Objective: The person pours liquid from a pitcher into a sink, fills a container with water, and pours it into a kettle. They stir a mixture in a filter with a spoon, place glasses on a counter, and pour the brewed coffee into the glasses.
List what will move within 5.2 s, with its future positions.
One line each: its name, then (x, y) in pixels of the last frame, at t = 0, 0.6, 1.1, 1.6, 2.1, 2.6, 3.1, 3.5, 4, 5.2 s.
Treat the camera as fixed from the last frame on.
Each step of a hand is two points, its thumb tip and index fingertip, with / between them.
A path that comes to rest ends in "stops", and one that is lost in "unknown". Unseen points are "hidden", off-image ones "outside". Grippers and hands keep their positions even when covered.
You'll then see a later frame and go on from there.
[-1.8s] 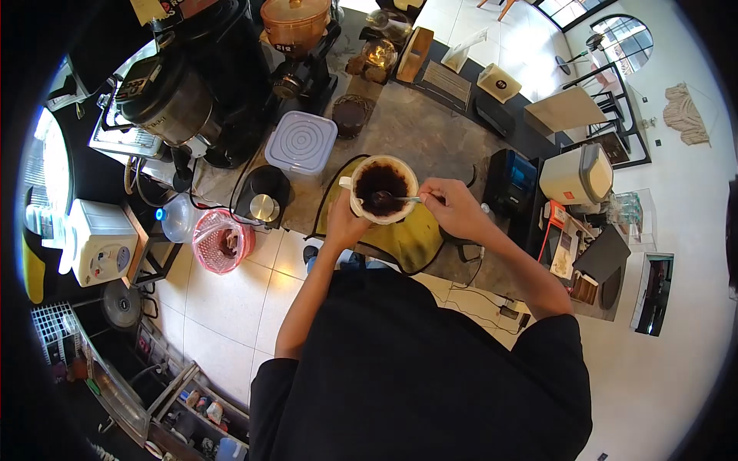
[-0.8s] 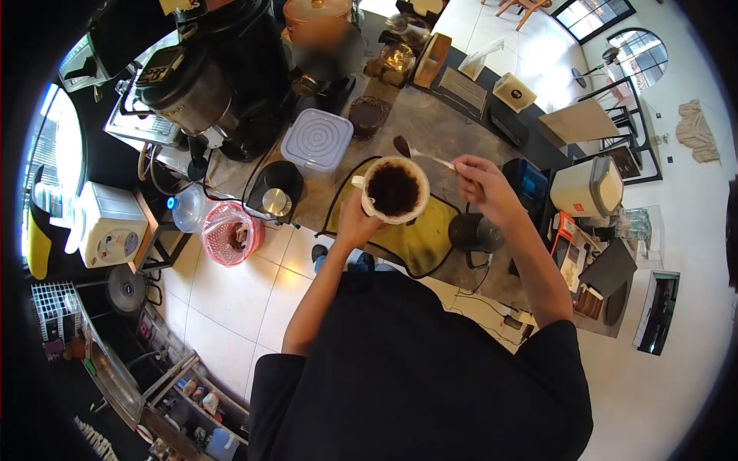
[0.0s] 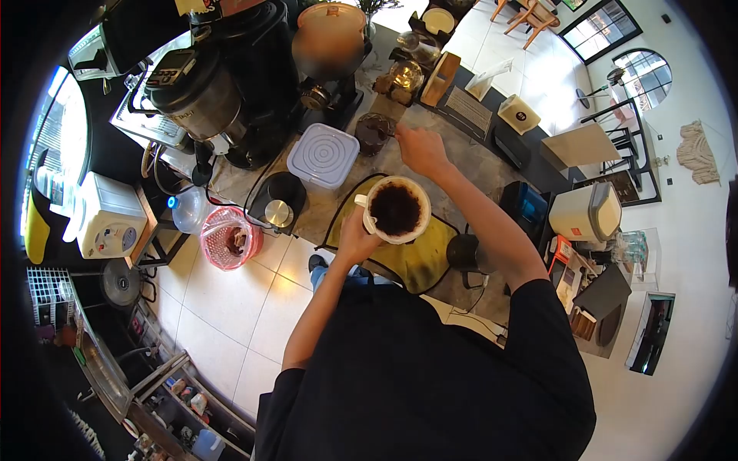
long metal spoon: (387, 134) (393, 135) (394, 134) (395, 136) (395, 136) (398, 134) (396, 137) (410, 144) (414, 199) (402, 210)
right hand: (400, 137)/(401, 135) (407, 142)/(411, 139) (409, 143)/(411, 142) (416, 152)/(412, 141) (416, 148)/(409, 137) (414, 139)/(411, 144) (410, 141)/(409, 146) (440, 152)/(436, 156) (449, 211)/(449, 206) (433, 216)/(430, 217)

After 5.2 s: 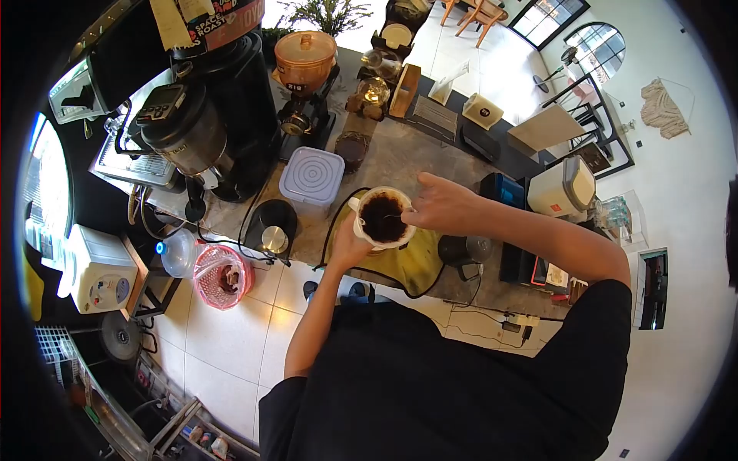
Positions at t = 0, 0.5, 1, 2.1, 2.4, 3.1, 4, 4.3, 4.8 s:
long metal spoon: (393, 216) (394, 221) (397, 218) (403, 226) (406, 157) (367, 141) stops
left hand: (384, 234)/(374, 210) (385, 234)/(373, 210) (389, 234)/(371, 216) (385, 232)/(368, 218) (384, 235)/(369, 221) stops
right hand: (423, 216)/(421, 217) (427, 230)/(420, 228) (413, 222)/(415, 221) (425, 230)/(424, 235) (427, 163)/(427, 171) (381, 138)/(380, 137) (379, 146)/(378, 146) (381, 144)/(380, 145) (386, 141)/(383, 142)

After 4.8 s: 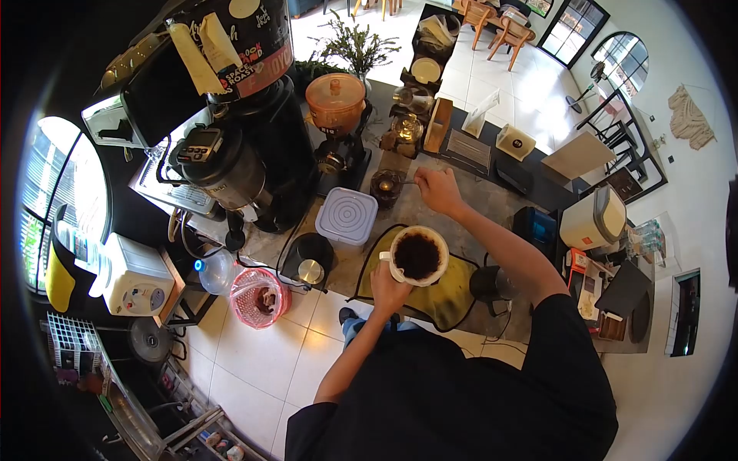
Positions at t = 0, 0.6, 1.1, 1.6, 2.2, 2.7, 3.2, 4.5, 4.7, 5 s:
long metal spoon: (402, 183) (402, 181) (403, 180) (421, 178) (434, 259) (429, 266) (433, 269) (433, 264) (436, 264) (440, 267)
right hand: (418, 179)/(416, 181) (415, 181)/(417, 181) (420, 184)/(421, 184) (443, 185)/(442, 191) (447, 265)/(451, 264) (438, 279)/(441, 281) (445, 278)/(446, 279) (451, 278)/(450, 279) (451, 274)/(450, 275) (460, 272)/(458, 272)

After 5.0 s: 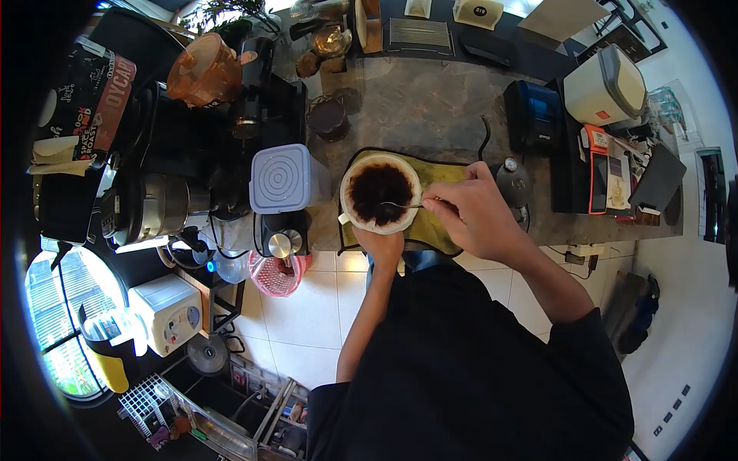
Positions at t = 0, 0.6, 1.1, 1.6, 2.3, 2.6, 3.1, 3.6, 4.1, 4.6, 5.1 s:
long metal spoon: (404, 206) (393, 129) (337, 104) (340, 105) (341, 105) (340, 103) (341, 107) (335, 103) (345, 103) (374, 121) (402, 192)
right hand: (433, 205)/(432, 205) (425, 126)/(423, 133) (345, 100)/(350, 101) (356, 105)/(361, 103) (360, 105)/(365, 103) (358, 103)/(363, 101) (363, 104)/(366, 103) (352, 100)/(356, 99) (356, 100)/(361, 100) (407, 104)/(410, 121) (413, 186)/(419, 183)

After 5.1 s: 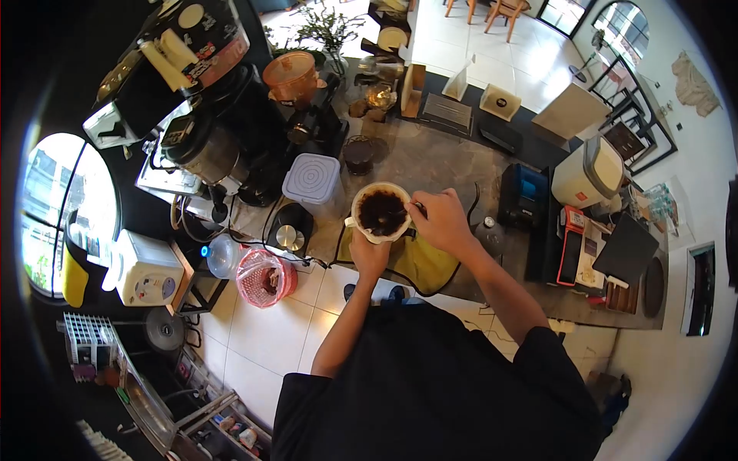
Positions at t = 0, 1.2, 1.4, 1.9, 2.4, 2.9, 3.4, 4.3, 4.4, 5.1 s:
left hand: (391, 230)/(371, 217) (270, 460)/(249, 458) outside outside outside outside outside outside outside outside
right hand: (408, 209)/(413, 210) (252, 459)/outside outside outside outside outside outside outside outside outside

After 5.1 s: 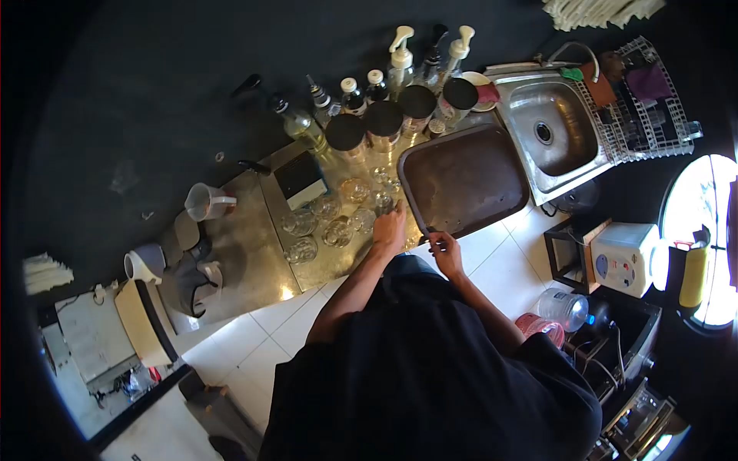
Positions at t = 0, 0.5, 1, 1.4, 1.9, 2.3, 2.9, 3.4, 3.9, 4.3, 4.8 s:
clear faceted drinking glass: (302, 250) (302, 250) (301, 253) (306, 253) (285, 265) (267, 306) (418, 455) outside outside outside outside
clear faceted drinking glass: (338, 232) (338, 232) (335, 231) (348, 230) (349, 236) (348, 319) outside outside outside outside outside
left hand: (398, 222)/(398, 207) (363, 244)/(359, 239) (306, 262)/(293, 239) (308, 259)/(307, 255) (288, 268)/(280, 261) (243, 303)/(275, 274) outside/(443, 449) outside outside outside outside
right hand: (431, 242)/(430, 236) (428, 241)/(424, 237) (321, 249)/(319, 235) (343, 240)/(341, 226) (329, 247)/(333, 238) (346, 333)/(329, 298) outside outside outside outside outside

